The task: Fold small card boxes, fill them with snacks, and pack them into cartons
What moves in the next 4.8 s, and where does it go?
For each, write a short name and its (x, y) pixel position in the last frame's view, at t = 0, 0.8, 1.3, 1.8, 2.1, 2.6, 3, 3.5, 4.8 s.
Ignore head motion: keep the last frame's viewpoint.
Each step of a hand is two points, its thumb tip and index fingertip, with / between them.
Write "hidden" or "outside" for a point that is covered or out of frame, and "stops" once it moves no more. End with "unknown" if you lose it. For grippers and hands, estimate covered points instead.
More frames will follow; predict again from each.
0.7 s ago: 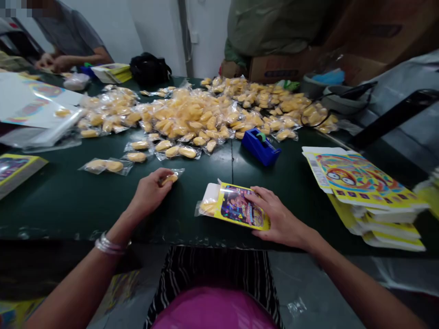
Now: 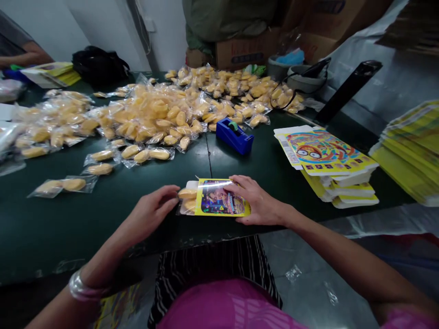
yellow printed card box: (219, 198) (205, 224) (212, 264) (217, 318) (221, 321) (220, 328) (222, 317) (226, 324) (231, 319)
left hand: (182, 197)/(183, 190) (203, 187)/(201, 189) (192, 248)/(186, 222) (192, 263)/(190, 263) (197, 265)/(186, 260) (211, 269)/(201, 266) (210, 257)/(207, 269) (209, 263)/(209, 260) (209, 274)/(208, 253)
right hand: (238, 219)/(223, 189) (205, 206)/(205, 172) (221, 244)/(224, 212) (236, 253)/(233, 259) (239, 261)/(238, 245) (238, 272)/(242, 269) (246, 262)/(243, 260) (252, 273)/(249, 264) (258, 271)/(255, 258)

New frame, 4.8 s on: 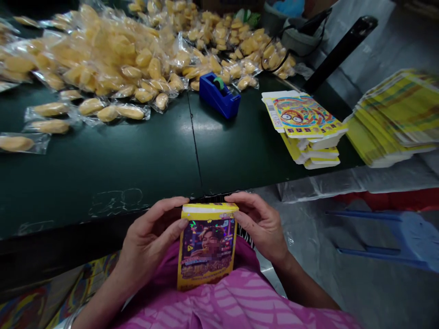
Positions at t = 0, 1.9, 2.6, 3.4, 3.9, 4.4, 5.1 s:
yellow printed card box: (207, 247) (185, 189) (185, 180) (180, 153) (193, 164) (201, 169) (189, 162)
left hand: (188, 218)/(187, 202) (170, 162)/(176, 168) (165, 146)/(166, 147) (180, 161)/(172, 144) (192, 171)/(190, 159) (198, 178)/(200, 167) (193, 174)/(183, 161)
right hand: (233, 213)/(231, 201) (225, 76)/(231, 84) (234, 91)/(233, 97) (217, 159)/(216, 170) (210, 170)/(209, 181) (211, 168)/(210, 182) (201, 161)/(210, 167)

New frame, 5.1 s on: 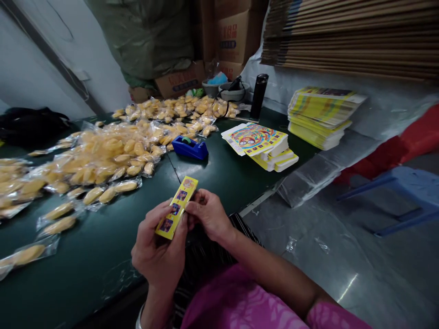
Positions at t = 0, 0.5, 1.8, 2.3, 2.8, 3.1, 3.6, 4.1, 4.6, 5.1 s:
yellow printed card box: (177, 207) (176, 223) outside hidden hidden hidden hidden hidden hidden hidden
yellow printed card box: (254, 138) (254, 138) (254, 138) (249, 138) (249, 137) (247, 139) (219, 174) (201, 203) (210, 215) (211, 210)
left hand: (182, 214)/(172, 208) (166, 217)/(155, 210) (38, 249)/outside unknown
right hand: (183, 203)/(196, 205) (216, 203)/(218, 191) (102, 230)/(112, 219) (231, 151)/(239, 136) (236, 150)/(243, 142) (241, 160)/(239, 150) (217, 161)/(214, 158) (180, 200)/(185, 199) (180, 200)/(179, 200) (172, 202)/(172, 207)

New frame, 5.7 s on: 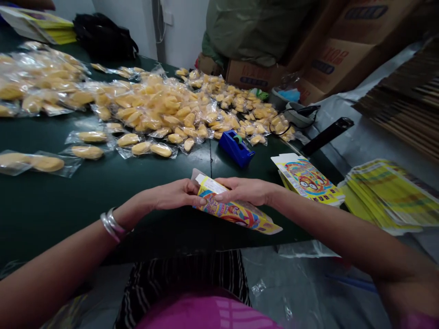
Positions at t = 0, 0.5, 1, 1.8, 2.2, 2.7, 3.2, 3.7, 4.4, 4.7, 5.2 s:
yellow printed card box: (235, 208) (220, 213) (233, 257) (250, 307) outside outside outside outside (220, 248) (220, 237) (201, 207)
left hand: (210, 204)/(202, 210) (201, 199)/(189, 179) (210, 227)/(187, 196) (207, 257)/(193, 218) (200, 243)/(197, 244) (210, 249)/(206, 261) (230, 244)/(218, 248) (210, 255)/(210, 248) (192, 207)/(186, 203) (197, 201)/(188, 198) (190, 169)/(185, 168)
right hand: (213, 199)/(206, 195) (222, 183)/(209, 179) (232, 217)/(240, 189) (238, 267)/(242, 222) (247, 255)/(240, 254) (260, 265)/(253, 271) (253, 249)/(255, 253) (252, 268)/(251, 262) (269, 158)/(264, 157) (247, 137)/(251, 146) (247, 142)/(252, 145)

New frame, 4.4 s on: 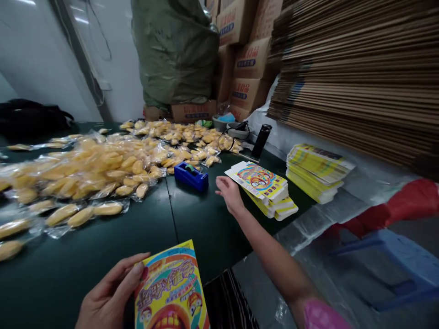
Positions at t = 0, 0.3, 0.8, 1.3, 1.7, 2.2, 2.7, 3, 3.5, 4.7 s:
yellow printed card box: (170, 294) (170, 285) (154, 262) (158, 255) (157, 255) (127, 217) (113, 208) (114, 211) (118, 203) (126, 245)
blue tape dispenser: (191, 176) (191, 176) (190, 177) (185, 178) (187, 177) (182, 181) stops
left hand: (144, 263)/(145, 259) (148, 253)/(146, 253) (138, 221)/(138, 221) (144, 218)/(142, 219) (147, 219)/(143, 219) (109, 211)/(107, 200) (102, 227)/(106, 215) (105, 230)/(108, 217) (104, 224)/(100, 216) (103, 223)/(112, 225)
right hand: (214, 179)/(213, 179) (196, 167)/(202, 173) (198, 171)/(202, 171) (202, 175)/(207, 177) (201, 178)/(204, 179) (179, 188)/(183, 191) (119, 211)/(130, 215) (119, 209)/(129, 216) (119, 202)/(139, 208) (162, 229)/(146, 229)

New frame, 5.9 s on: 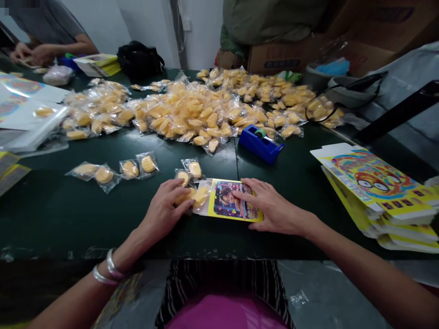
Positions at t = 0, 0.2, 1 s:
wrapped yellow snack: (182, 178) (200, 181) (202, 187)
left hand: (195, 199)/(192, 194) (202, 205)/(209, 195) (195, 202)/(204, 203)

